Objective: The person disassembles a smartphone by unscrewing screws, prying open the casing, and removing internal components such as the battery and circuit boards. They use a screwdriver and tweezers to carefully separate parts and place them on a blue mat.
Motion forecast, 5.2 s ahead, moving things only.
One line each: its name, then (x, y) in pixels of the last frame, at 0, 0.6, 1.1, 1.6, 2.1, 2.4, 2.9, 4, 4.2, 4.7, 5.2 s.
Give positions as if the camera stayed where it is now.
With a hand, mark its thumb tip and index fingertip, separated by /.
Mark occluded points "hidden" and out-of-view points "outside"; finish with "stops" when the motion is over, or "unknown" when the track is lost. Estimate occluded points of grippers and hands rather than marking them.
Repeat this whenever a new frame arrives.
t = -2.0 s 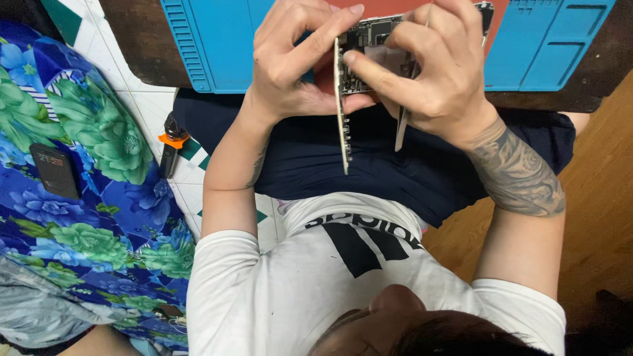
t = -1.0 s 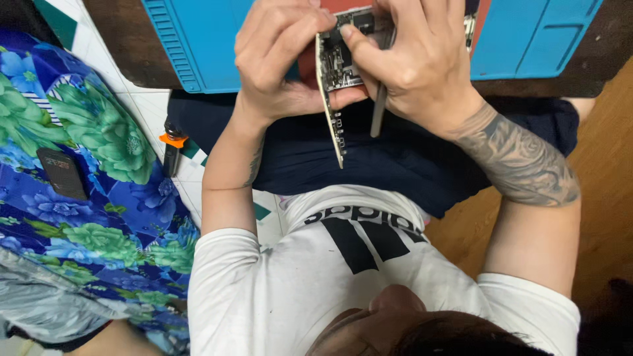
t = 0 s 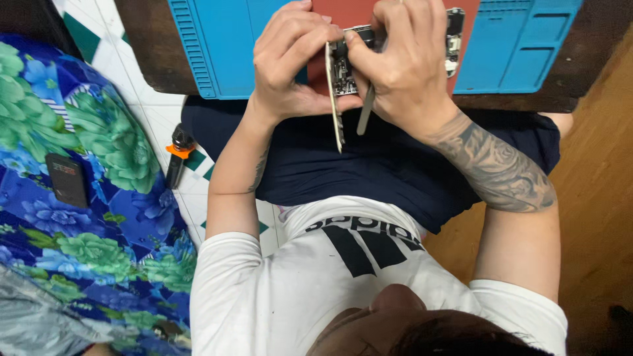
opened white smartphone: (350, 67) (364, 78) (373, 76) (379, 80) (375, 75) (383, 86) (389, 68) (387, 52) stops
metal tweezers: (370, 94) (361, 39) (367, 26) (359, 12) (455, 99) (474, 116) (596, 101) (485, 90) (487, 90) (496, 82) (482, 44)
left hand: (364, 105)/(341, 34) (366, 113)/(334, 42) (358, 108)/(329, 33) (360, 108)/(338, 36) (352, 117)/(329, 41) (356, 110)/(339, 35) (356, 111)/(343, 23) (361, 110)/(347, 41) (363, 109)/(348, 41) (362, 106)/(352, 44) (358, 110)/(351, 32)
right hand: (357, 40)/(362, 39) (358, 15)/(364, 8) (387, 2)/(369, 1) (384, 8)/outside (410, 83)/(427, 48) (460, 74)/(450, 60) (506, 92)/(541, 72) (433, 96)/(472, 90) (433, 95)/(470, 91) (447, 85)/(483, 83) (442, 60)/(447, 53)

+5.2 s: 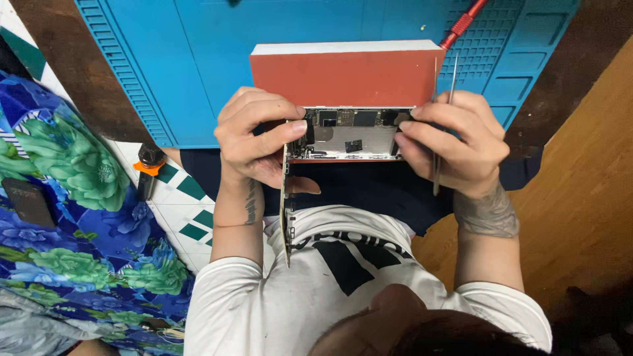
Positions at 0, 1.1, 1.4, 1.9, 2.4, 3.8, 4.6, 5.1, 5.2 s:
metal tweezers: (440, 124) (431, 117) (431, 118) (438, 115) (430, 125) (429, 130) (434, 126) stops
left hand: (317, 196)/(306, 126) (320, 196)/(309, 124) (319, 196)/(311, 125) (313, 180)/(311, 125) (308, 163)/(310, 126) (291, 170)/(312, 127) (291, 182)/(314, 128) stops
right hand: (402, 133)/(408, 127) (394, 124)/(383, 120) (386, 122)/(383, 120) (383, 120)/(393, 118) (386, 124)/(385, 122) (383, 125)/(385, 122) (389, 124)/(387, 123) (389, 126)/(394, 130) (388, 127)/(394, 130)

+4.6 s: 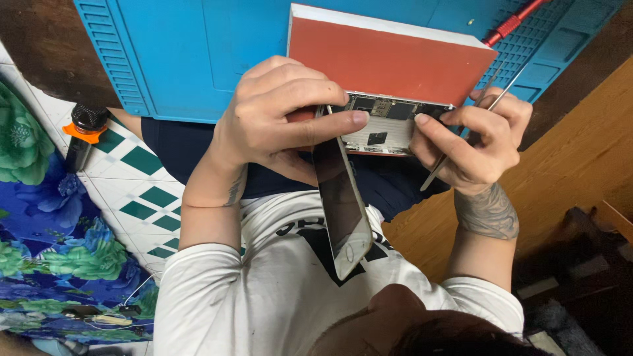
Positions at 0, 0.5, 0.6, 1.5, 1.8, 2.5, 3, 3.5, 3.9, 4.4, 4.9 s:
opened white smartphone: (378, 125) (378, 123) (379, 123) (380, 124) (379, 123) (381, 129) (385, 126) (398, 125) (403, 133) (408, 148) (400, 134)
metal tweezers: (471, 129) (471, 132) (471, 131) (472, 126) (470, 127) (532, 175) (482, 163) (481, 168) (483, 169) (484, 170) (496, 167)
left hand: (332, 179)/(362, 118) (336, 177)/(363, 117) (333, 181)/(363, 117) (336, 178)/(364, 119) (339, 173)/(365, 119) (341, 159)/(362, 117) (342, 161)/(355, 119) (354, 195)/(363, 128) (357, 189)/(369, 135) (364, 209)/(358, 157) (360, 196)/(353, 140)
right hand: (421, 120)/(420, 118) (419, 121)/(425, 127) (420, 122)/(425, 126) (419, 121)/(419, 112) (418, 124)/(416, 115) (503, 168)/(550, 163) (453, 158)/(482, 159) (450, 145)/(492, 166) (444, 152)/(486, 159) (445, 157)/(472, 155) (445, 149)/(504, 153)

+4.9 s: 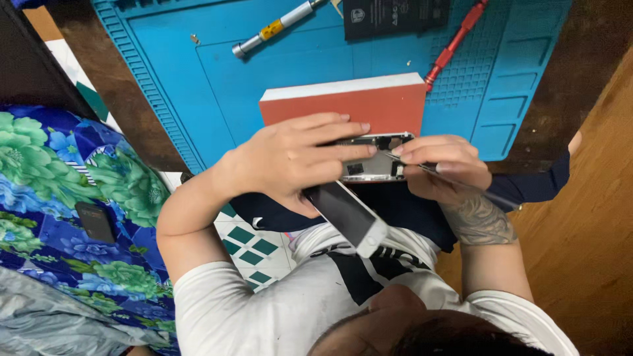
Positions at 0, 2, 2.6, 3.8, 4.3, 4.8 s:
metal tweezers: (450, 178) hidden (399, 124) (406, 142) (409, 155) (406, 152)
left hand: (336, 215)/(325, 172) (346, 193)/(335, 169) (339, 192)/(334, 165) (339, 196)/(331, 167) (339, 186)/(338, 169) (340, 172)/(338, 169)
right hand: (408, 168)/(444, 165) (510, 161)/(523, 179) (395, 137)/(417, 142) (392, 138)/(413, 148) (390, 139)/(405, 151) (392, 141)/(407, 152)

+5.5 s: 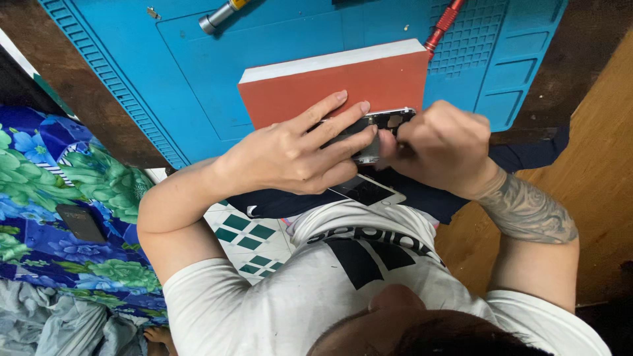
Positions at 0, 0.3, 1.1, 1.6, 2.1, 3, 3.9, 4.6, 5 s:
opened white smartphone: (367, 149) (368, 149) (371, 147) (371, 147) (366, 150) (354, 180) (352, 162) (346, 180) (348, 179)
metal tweezers: (405, 149) (415, 147) (425, 140) (419, 147) (417, 139) (455, 121) (564, 84) (498, 111) (475, 88)
left hand: (354, 164)/(336, 160) (358, 167)/(338, 160) (360, 168)/(342, 158) (360, 170)/(347, 156) (346, 174)/(344, 157) (331, 212)/(300, 159) (316, 178)/(286, 155) (316, 191)/(283, 166) (318, 190)/(275, 161)
right hand: (383, 129)/(417, 144) (390, 126)/(408, 140) (391, 123)/(417, 139) (387, 128)/(410, 143) (387, 123)/(410, 139) (436, 123)/(444, 116) (547, 120)/(553, 96) (478, 144)/(478, 128) (475, 130)/(479, 103)

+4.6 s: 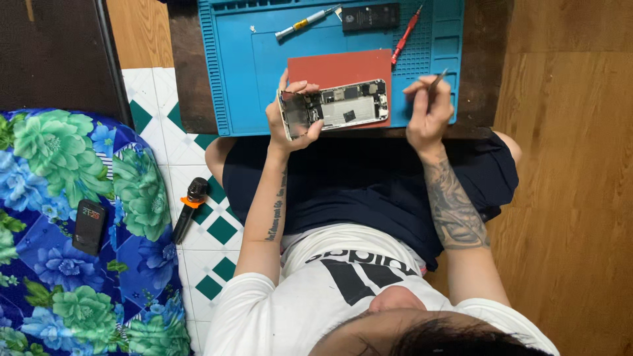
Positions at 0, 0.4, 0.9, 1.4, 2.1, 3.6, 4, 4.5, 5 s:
metal tweezers: (436, 83) (421, 74) (418, 82) (397, 82) (424, 74) (443, 67) stops
red screwdriver: (407, 35) (407, 35) (407, 35) (407, 35) (407, 35) (520, 3) (441, 73) (432, 88) (432, 85)
left hand: (322, 119)/(305, 85) (323, 120)/(301, 80) (322, 132)/(303, 79) stops
right hand: (424, 89)/(423, 80) (422, 86)/(421, 69) (428, 87)/(427, 73) (412, 87)/(394, 75) (440, 75)/(424, 64) (509, 2)/outside (432, 76)/(444, 65) (419, 88)/(439, 76) (420, 86)/(453, 69)

